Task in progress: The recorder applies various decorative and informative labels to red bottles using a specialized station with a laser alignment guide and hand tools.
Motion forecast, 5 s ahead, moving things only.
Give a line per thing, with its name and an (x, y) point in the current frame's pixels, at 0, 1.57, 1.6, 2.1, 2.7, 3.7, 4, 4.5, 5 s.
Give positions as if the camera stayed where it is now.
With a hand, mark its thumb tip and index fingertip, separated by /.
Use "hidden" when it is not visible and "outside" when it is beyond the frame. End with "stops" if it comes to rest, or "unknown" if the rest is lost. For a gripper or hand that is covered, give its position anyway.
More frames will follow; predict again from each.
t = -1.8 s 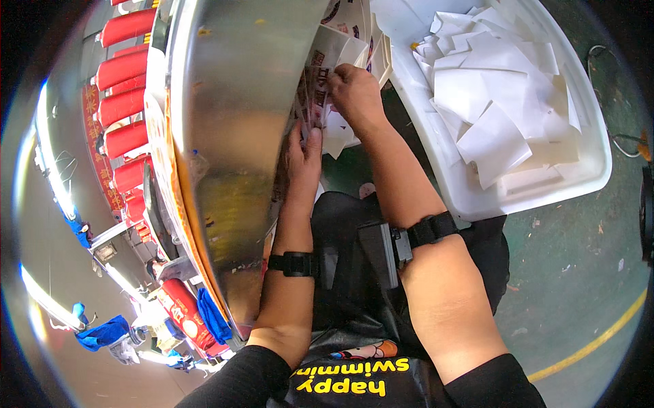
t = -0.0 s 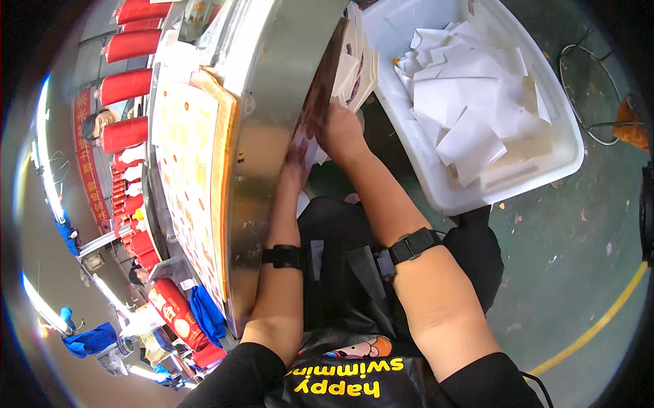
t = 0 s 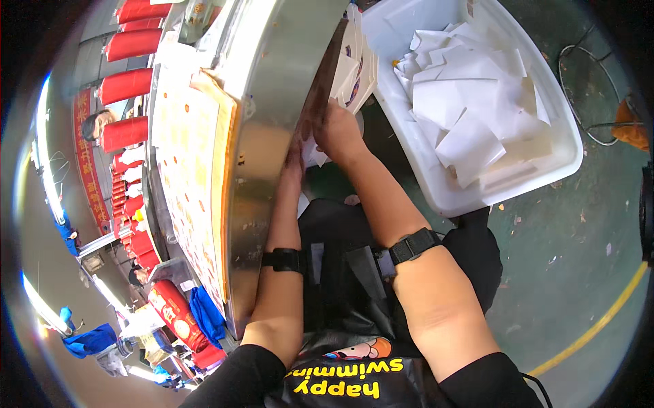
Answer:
large white decal sheet with brown labels and gold ovals: (321, 92) (469, 221) (477, 207) (528, 251) (451, 341) hidden hidden outside outside
left hand: (288, 139)/(281, 132) (366, 206)/(356, 181) (380, 207)/(374, 179) (431, 217)/(424, 196) (441, 283)/(481, 262) (304, 342)/(398, 323) (323, 290)/(370, 273) (336, 269)/(365, 252) (383, 234)/(393, 234)
right hand: (311, 117)/(321, 110) (545, 236)/(545, 211) (543, 239)/(543, 215) (597, 318)/(609, 288) (516, 377)/(521, 366) unknown

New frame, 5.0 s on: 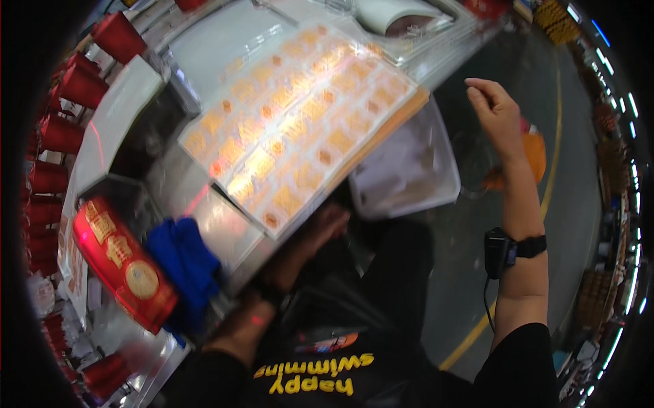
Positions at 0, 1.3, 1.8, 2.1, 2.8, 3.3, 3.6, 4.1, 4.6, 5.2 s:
small decal sheet with gold Chinese characters: (304, 194) (304, 194) (304, 194) (304, 191) (307, 196) (305, 198) (345, 186) (339, 153) hidden hidden
left hand: (349, 215)/(349, 220) (301, 203)/(305, 191) (296, 202)/(302, 189) (288, 200)/(294, 189) (285, 186)/(294, 181) (284, 194)/(283, 195) (316, 192)/(313, 193) (258, 165)/(255, 151) (285, 171)/(276, 151) (244, 165)/(237, 149)
right hand: (473, 91)/(471, 84) (430, 233)/(425, 226) (426, 231)/(420, 225) (426, 230)/(420, 225) (423, 228)/(418, 227) (425, 230)/(419, 221) (415, 238)/(414, 224) (405, 226)/(405, 220) (397, 230)/(399, 225) (392, 227)/(392, 223)

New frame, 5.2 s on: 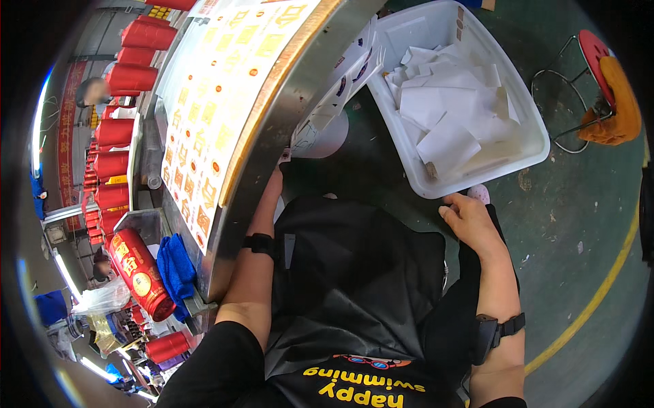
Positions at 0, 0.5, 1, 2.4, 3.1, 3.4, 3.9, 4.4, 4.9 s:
white decal sheet with gold stripes: hidden hidden hidden hidden hidden hidden hidden (239, 273) (233, 292)
left hand: (280, 161)/(271, 147) (278, 140)/(268, 137) (314, 160)/(290, 142) (241, 283)/(229, 272) (231, 280)/(220, 268) (227, 279)/(217, 267) (225, 277)/(217, 269) (227, 283)/(219, 275) (240, 309)/(238, 305)
right hand: (445, 211)/(449, 204) (448, 210)/(451, 203) (453, 210)/(456, 202) (479, 202)/(480, 201) (473, 209)/(476, 206) (470, 209)/(474, 205) (469, 212)/(473, 205) (452, 215)/(456, 203) (286, 310)/(289, 300)

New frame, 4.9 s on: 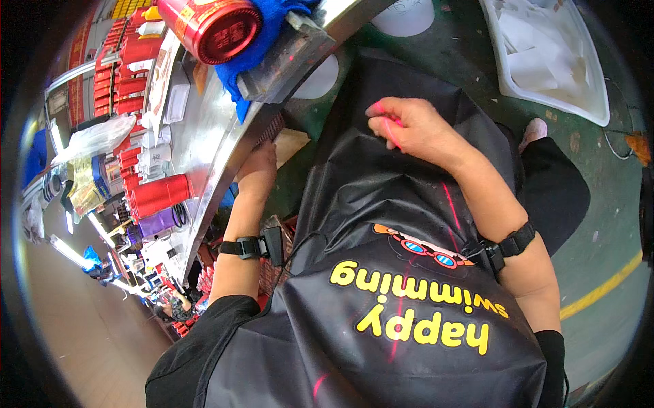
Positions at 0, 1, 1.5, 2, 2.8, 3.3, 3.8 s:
white decal sheet with gold stripes: (269, 129) (408, 117) (407, 121) (408, 122) (411, 120) (406, 120) (422, 168)
white decal sheet with gold stripes: hidden hidden hidden hidden (262, 124) (274, 126) (395, 113)
left hand: (272, 150)/(269, 147) (271, 120)/(260, 107) (264, 113)/(254, 99) (267, 107)/(256, 94) (250, 124)/(243, 116) (276, 152)/(274, 146) (350, 176)/(364, 167)
right hand: (371, 124)/(371, 120) (433, 127)/(429, 127) (433, 129)/(429, 130) (432, 127)/(426, 127) (434, 125)/(428, 123) (428, 123)/(424, 118) (445, 126)/(433, 121)

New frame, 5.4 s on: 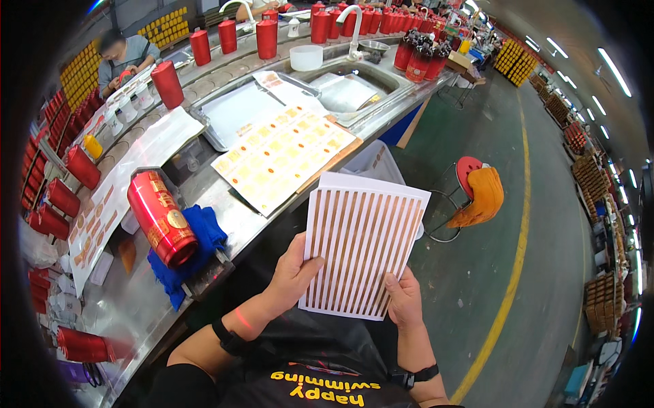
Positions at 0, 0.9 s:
white decal sheet with gold stripes: (364, 241) (335, 262)
white decal sheet with gold stripes: (360, 251) (335, 273)
left hand: (319, 261)/(322, 236) (295, 281)/(303, 246)
right hand: (387, 275)/(383, 258) (392, 279)/(368, 274)

